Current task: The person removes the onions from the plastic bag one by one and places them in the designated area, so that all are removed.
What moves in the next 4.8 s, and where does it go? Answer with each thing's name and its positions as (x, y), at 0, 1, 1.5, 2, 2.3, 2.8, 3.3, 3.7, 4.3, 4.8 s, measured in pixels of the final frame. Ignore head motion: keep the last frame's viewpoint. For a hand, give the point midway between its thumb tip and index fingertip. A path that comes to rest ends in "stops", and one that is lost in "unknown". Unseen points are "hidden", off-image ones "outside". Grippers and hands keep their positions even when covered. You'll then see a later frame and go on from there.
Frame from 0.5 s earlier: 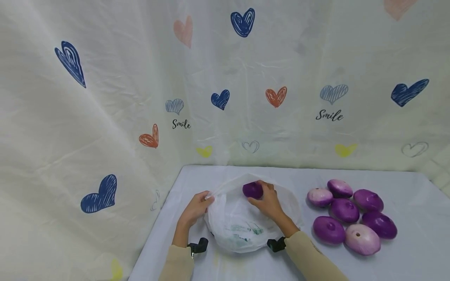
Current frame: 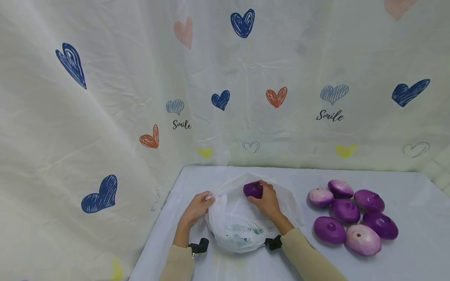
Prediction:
purple onion: (254, 190) (258, 199) (271, 203) (297, 206) (317, 206) (352, 202) (382, 199) (394, 199) (405, 203) (404, 211)
right hand: (260, 190) (265, 199) (279, 205) (305, 207) (326, 207) (363, 204) (394, 199) (409, 199) (423, 207) (421, 215)

